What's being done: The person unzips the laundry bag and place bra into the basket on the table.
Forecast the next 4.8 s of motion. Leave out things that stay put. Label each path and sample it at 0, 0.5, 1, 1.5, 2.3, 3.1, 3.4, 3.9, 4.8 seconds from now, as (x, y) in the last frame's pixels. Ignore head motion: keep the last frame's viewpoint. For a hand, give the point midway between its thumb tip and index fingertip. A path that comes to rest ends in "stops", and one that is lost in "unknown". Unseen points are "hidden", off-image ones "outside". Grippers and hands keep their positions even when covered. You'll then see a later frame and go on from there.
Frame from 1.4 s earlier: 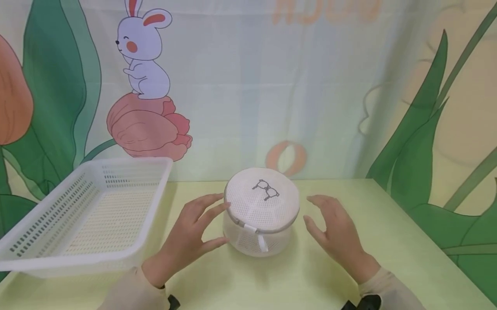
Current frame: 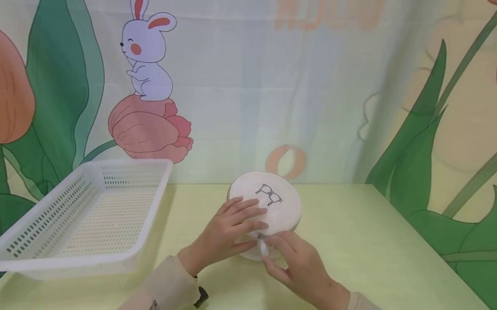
left hand: (261, 227) (262, 224) (265, 223) (267, 225) (266, 224) (265, 222) (263, 219) (260, 219) (258, 218)
right hand: (264, 240) (266, 238) (267, 235) (270, 235) (270, 234) (268, 234) (269, 233) (272, 231) (275, 228)

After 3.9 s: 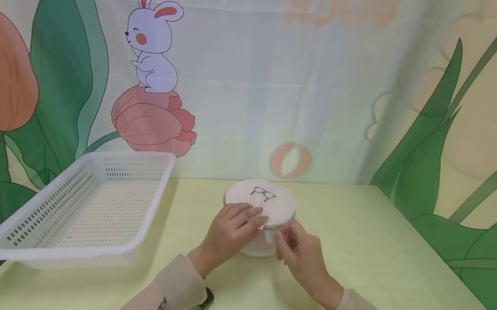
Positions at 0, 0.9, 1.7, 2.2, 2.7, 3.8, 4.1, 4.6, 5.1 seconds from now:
left hand: (263, 217) (261, 216) (258, 214) (254, 211) (251, 209) (247, 214) (248, 212) (260, 218) (267, 222)
right hand: (275, 230) (278, 227) (282, 224) (284, 223) (286, 221) (281, 224) (280, 225) (279, 226) (276, 227)

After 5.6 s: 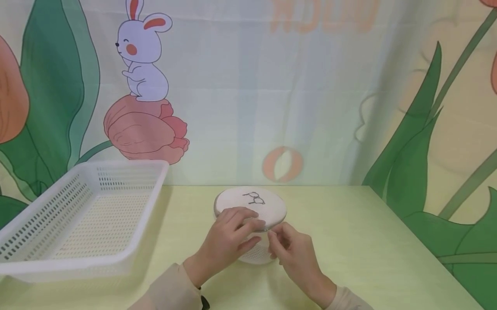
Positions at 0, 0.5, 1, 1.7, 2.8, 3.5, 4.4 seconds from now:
left hand: (261, 226) (259, 224) (260, 226) (259, 227) (257, 226) (254, 224) (249, 221)

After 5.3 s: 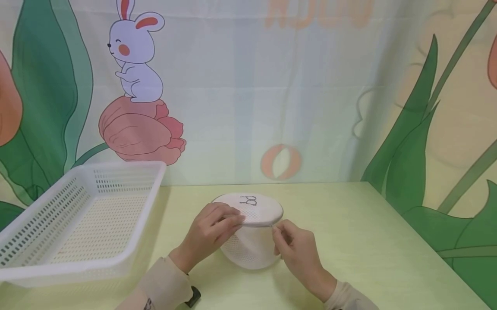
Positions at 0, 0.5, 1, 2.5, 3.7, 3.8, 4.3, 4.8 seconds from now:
left hand: (243, 218) (241, 215) (238, 213) (233, 208) (258, 222) stops

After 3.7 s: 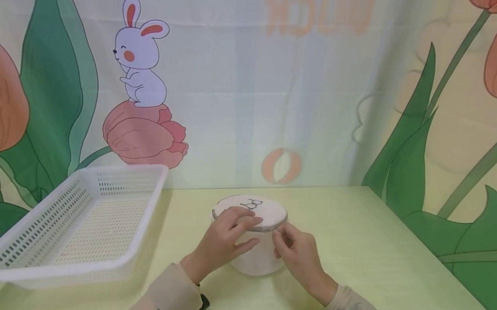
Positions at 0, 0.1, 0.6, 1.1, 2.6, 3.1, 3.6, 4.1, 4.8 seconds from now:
left hand: (259, 225) (261, 225) (261, 225) (261, 227) (257, 226) (255, 225) (254, 224) (252, 224) (248, 221)

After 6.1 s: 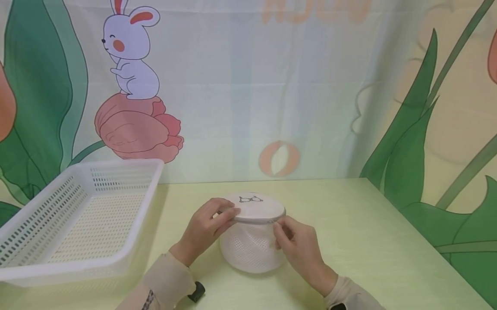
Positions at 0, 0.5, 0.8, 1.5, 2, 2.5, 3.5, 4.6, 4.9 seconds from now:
left hand: (239, 212) (238, 211) (238, 211) (235, 210) (234, 209) (234, 208) (255, 215) (259, 219) (258, 220)

